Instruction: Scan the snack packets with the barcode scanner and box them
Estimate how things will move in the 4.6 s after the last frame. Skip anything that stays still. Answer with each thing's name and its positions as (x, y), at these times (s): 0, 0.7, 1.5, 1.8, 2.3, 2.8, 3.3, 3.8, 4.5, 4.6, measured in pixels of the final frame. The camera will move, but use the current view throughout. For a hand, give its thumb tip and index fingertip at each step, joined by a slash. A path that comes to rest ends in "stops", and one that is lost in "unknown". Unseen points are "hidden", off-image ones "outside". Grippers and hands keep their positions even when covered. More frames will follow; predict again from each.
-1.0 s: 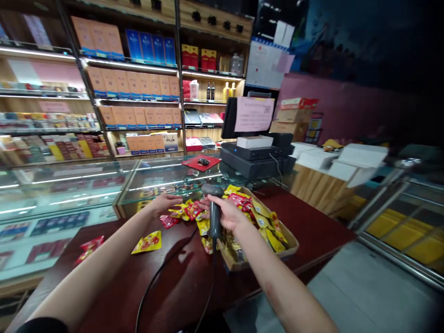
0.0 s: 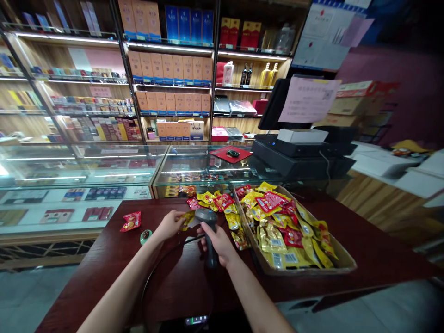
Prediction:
black barcode scanner: (209, 233) (206, 241) (203, 243) (202, 243) (204, 240) (260, 209) (324, 225) (281, 210) (217, 216) (216, 216)
yellow snack packet: (187, 220) (187, 210) (193, 205) (194, 206) (194, 205) (231, 200) (284, 209) (266, 245) stops
left hand: (187, 218)/(189, 216) (188, 211)/(187, 209) (195, 208)/(193, 206) (195, 209)/(193, 207) (196, 209)/(194, 207) (231, 200)/(229, 200) (290, 214)/(282, 211) (230, 198)/(227, 197) (194, 191)/(189, 191) (194, 191)/(190, 193)
right hand: (202, 222)/(201, 228) (196, 231)/(199, 235) (195, 236)/(197, 238) (195, 235)/(197, 235) (197, 233)/(199, 232) (251, 202)/(251, 198) (309, 209)/(306, 205) (270, 201)/(269, 196) (209, 211)/(210, 210) (209, 211)/(210, 210)

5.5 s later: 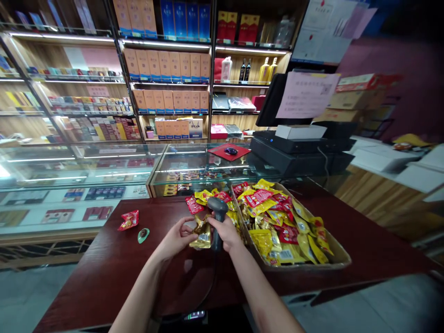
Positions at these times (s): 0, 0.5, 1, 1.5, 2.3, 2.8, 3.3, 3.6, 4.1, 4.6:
black barcode scanner: (217, 220) (217, 215) (202, 245) (201, 245) (202, 242) (241, 213) (315, 220) (300, 214) (213, 222) (212, 231)
gold snack packet: (202, 235) (192, 218) (189, 221) (188, 221) (188, 221) (225, 217) (291, 219) (276, 224) stops
red snack packet: (128, 220) (128, 220) (128, 220) (128, 220) (128, 220) (128, 220) (128, 220) (128, 220) (128, 220) (170, 213)
left hand: (200, 234)/(196, 223) (193, 212)/(192, 209) (194, 213)/(192, 210) (194, 213)/(192, 210) (194, 213)/(192, 211) (225, 210)/(223, 211) (289, 215)/(280, 213) (252, 203)/(246, 200) (175, 213)/(175, 209) (172, 224)/(175, 214)
right hand: (207, 217)/(212, 214) (205, 211)/(208, 208) (193, 234)/(197, 237) (192, 237)/(195, 240) (194, 232)/(197, 234) (239, 200)/(235, 199) (311, 205)/(304, 203) (295, 203)/(291, 198) (209, 214)/(209, 213) (206, 223)/(206, 222)

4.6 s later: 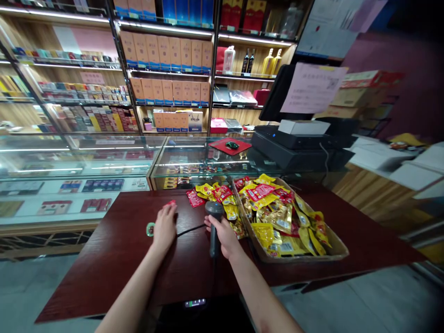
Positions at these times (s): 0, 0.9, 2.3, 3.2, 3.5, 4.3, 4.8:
black barcode scanner: (214, 224) (218, 212) (215, 233) (212, 238) (213, 239) (306, 197) (293, 200)
red snack packet: (171, 205) (204, 218) (199, 196) (200, 201) (200, 201) (271, 190) (258, 192)
left hand: (173, 217)/(177, 207) (206, 215)/(202, 210) (207, 194)/(203, 194) (207, 199)/(203, 199) (208, 199)/(204, 199) (280, 183)/(264, 176) (255, 180)/(246, 176)
right hand: (209, 216)/(209, 215) (213, 205)/(212, 204) (208, 222)/(208, 223) (206, 227)/(206, 229) (206, 226)/(206, 228) (305, 185)/(296, 184) (293, 187)/(284, 186)

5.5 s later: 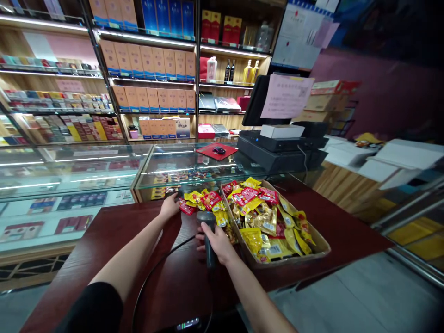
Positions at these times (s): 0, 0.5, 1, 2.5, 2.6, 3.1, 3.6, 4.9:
black barcode scanner: (208, 233) (203, 233) (200, 227) (203, 238) (203, 237) (203, 236) (207, 233) (196, 239)
left hand: (179, 201)/(178, 193) (186, 218)/(181, 217) (187, 218)/(180, 214) (189, 214)/(192, 197) (189, 214)/(192, 197) (191, 216)/(191, 195) (189, 210)/(181, 190) (185, 205)/(183, 201)
right hand: (201, 222)/(203, 223) (196, 222)/(197, 225) (195, 218)/(195, 217) (196, 228)/(196, 228) (196, 228)/(195, 228) (195, 226)/(195, 225) (200, 223)/(200, 223) (188, 233)/(188, 231)

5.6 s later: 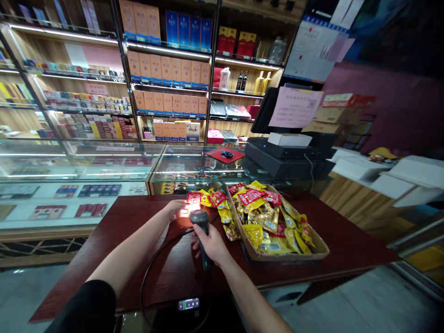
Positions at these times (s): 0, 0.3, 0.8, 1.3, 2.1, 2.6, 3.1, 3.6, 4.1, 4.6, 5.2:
black barcode scanner: (202, 233) (218, 217) (279, 217) (281, 210) (224, 202) (212, 204) (210, 203) (204, 220) (200, 228) stops
red snack packet: (193, 203) (199, 201) (256, 202) (259, 213) stops
red snack packet: (217, 198) (217, 198) (217, 198) (217, 198) (206, 196) (192, 203) (197, 194) (190, 195) (195, 199) stops
left hand: (194, 204)/(193, 203) (200, 202)/(199, 200) (257, 205)/(251, 196) (237, 198)/(240, 194) (203, 197)/(204, 199) (190, 198)/(190, 197) (198, 193)/(197, 192) (193, 195)/(191, 193) (198, 200)/(195, 200) stops
right hand: (196, 225)/(196, 228) (216, 213)/(213, 209) (282, 206)/(275, 201) (279, 206)/(278, 198) (217, 199)/(220, 199) (202, 197)/(206, 196) (202, 200)/(206, 199) (196, 213)/(200, 213) (192, 223)/(196, 223) stops

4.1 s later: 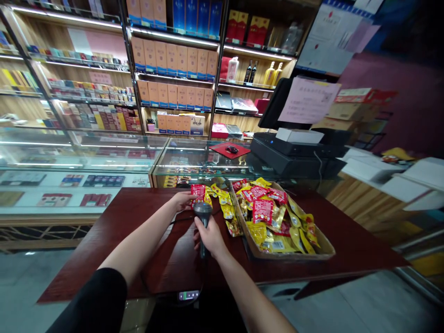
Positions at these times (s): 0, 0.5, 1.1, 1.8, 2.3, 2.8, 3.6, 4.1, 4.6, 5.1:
black barcode scanner: (203, 224) (203, 221) (203, 222) (242, 202) (299, 196) (263, 200) (217, 205) (221, 204) (214, 195) (211, 213)
red snack packet: (198, 194) (197, 193) (198, 192) (218, 191) (267, 193) (271, 191) stops
yellow snack packet: (210, 196) (210, 196) (210, 196) (210, 196) (210, 196) (210, 199) (204, 202) (203, 201) (203, 210) (194, 193)
left hand: (201, 195)/(199, 195) (200, 195)/(198, 194) (201, 193)/(199, 193) (221, 189)/(220, 188) (274, 184)/(268, 185) (215, 189)/(212, 188) (209, 211)/(208, 202) (197, 200)/(198, 200) (200, 223)/(204, 215) (198, 195)/(196, 193)
right hand: (195, 218)/(199, 218) (195, 215)/(198, 215) (195, 215)/(197, 217) (237, 198)/(238, 192) (299, 186)/(294, 184) unknown

